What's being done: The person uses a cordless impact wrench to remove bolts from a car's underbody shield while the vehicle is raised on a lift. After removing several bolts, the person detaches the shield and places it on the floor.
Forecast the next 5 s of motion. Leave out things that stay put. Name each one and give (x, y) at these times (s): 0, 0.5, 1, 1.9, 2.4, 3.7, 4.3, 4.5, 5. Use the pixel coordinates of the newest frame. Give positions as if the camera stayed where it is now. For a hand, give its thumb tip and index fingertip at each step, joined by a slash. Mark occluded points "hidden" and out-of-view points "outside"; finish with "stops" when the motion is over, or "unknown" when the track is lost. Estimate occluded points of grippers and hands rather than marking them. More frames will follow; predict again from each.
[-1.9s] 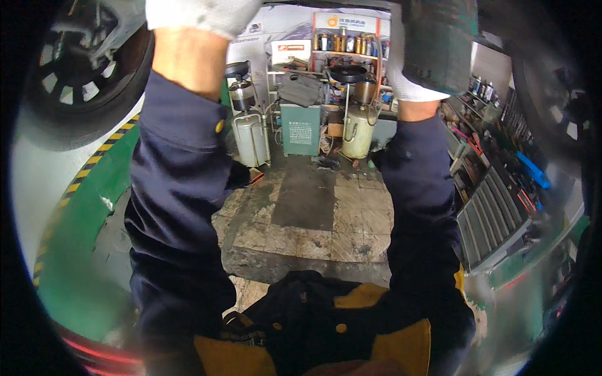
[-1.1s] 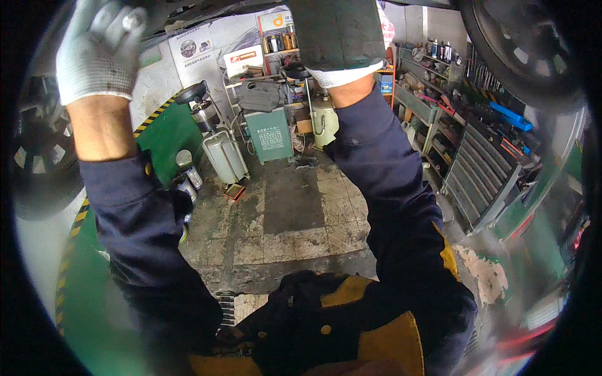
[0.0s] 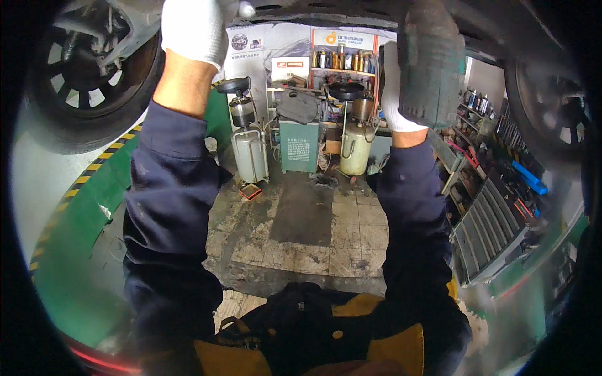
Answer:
cordless impact wrench: (428, 70) (382, 64) (324, 123) (263, 72) (241, 59) (271, 51) (272, 52) (266, 51) (274, 52)
small steel bolts: (245, 10) (250, 84) (255, 125) hidden hidden (215, 42) (225, 31) (223, 29) (240, 25)
left hand: outside outside (248, 119)/(256, 123) (168, 76)/(178, 73) (153, 78)/(164, 73) (203, 43)/(218, 42) (210, 27)/(224, 28) (206, 22)/(222, 24) (224, 25)/(233, 25)
right hand: (396, 40)/(407, 14) (337, 58)/(348, 40) (302, 129)/(299, 105) (229, 82)/(234, 56) (197, 63)/(195, 51) (225, 50)/(234, 40) (215, 59)/(220, 38) (214, 59)/(219, 29) (222, 58)/(220, 35)

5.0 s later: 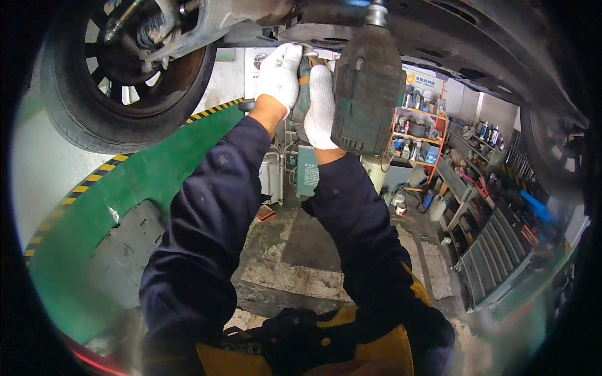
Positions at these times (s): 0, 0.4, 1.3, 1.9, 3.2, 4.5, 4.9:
cordless impact wrench: (362, 92) (367, 91) (405, 110) (453, 150) (524, 188) (317, 323) (248, 287)
black perforated underbody shield: (433, 42) (433, 42) (433, 42) (440, 53) (435, 115) (261, 347) (207, 316)
left hand: (295, 50)/(300, 51) (301, 53)/(307, 54) outside/(391, 27) outside/(379, 12) (353, 107)/(356, 115) (221, 371)/(227, 375) (175, 344)/(179, 345)
right hand: (307, 86)/(310, 62) (308, 98)/(321, 60) (363, 103)/(371, 68) (429, 157)/(439, 132) (533, 190)/(524, 165) (316, 329)/(309, 323) (249, 294)/(245, 292)

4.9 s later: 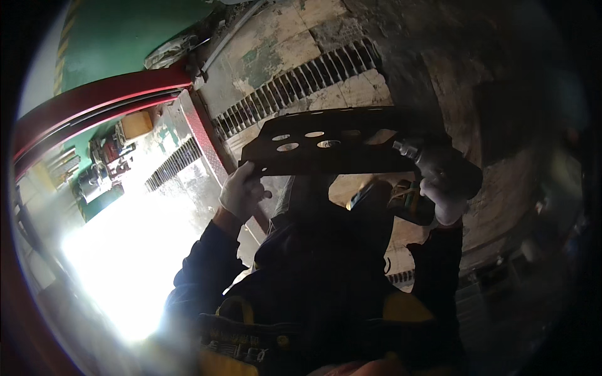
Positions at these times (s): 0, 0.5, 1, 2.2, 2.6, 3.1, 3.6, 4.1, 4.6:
cordless impact wrench: (435, 179) outside outside outside outside outside (464, 76) (490, 194) (512, 239)
black perforated underbody shield: (339, 143) outside outside outside outside stops
left hand: (250, 167)/(256, 172) (243, 27)/(251, 29) outside outside outside outside outside (539, 63)/(538, 61) (551, 198)/(550, 196)
right hand: (423, 184)/(425, 180) outside outside outside outside outside (450, 69)/(459, 82) (498, 175)/(485, 178) (499, 260)/(497, 246)

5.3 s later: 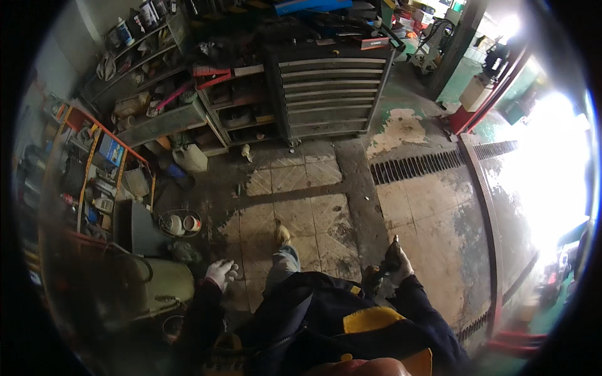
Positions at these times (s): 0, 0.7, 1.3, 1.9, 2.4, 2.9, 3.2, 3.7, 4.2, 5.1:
cordless impact wrench: (388, 263) (365, 178) (326, 170) (312, 160) stops
left hand: (231, 262)/(233, 262) (273, 50)/(273, 49) (245, 36)/(239, 32) (257, 46)/(252, 44) (277, 47)/(275, 44) (320, 82)/(318, 81) (378, 185)/(377, 181) (429, 243)/(424, 242) (404, 286)/(399, 279) (343, 300)/(330, 289)
right hand: (401, 249)/(392, 251) (372, 177)/(367, 177) (325, 165)/(326, 167) (324, 170)/(324, 173) (337, 243)/(335, 247) (305, 297)/(302, 299) (338, 345)/(337, 345) unknown

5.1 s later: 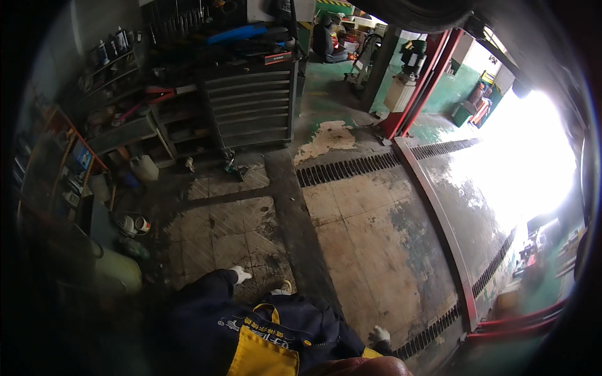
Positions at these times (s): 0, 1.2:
left hand: (252, 276)/(243, 268) (217, 205)/(217, 213)
right hand: (372, 328)/(370, 329) (323, 181)/(329, 182)

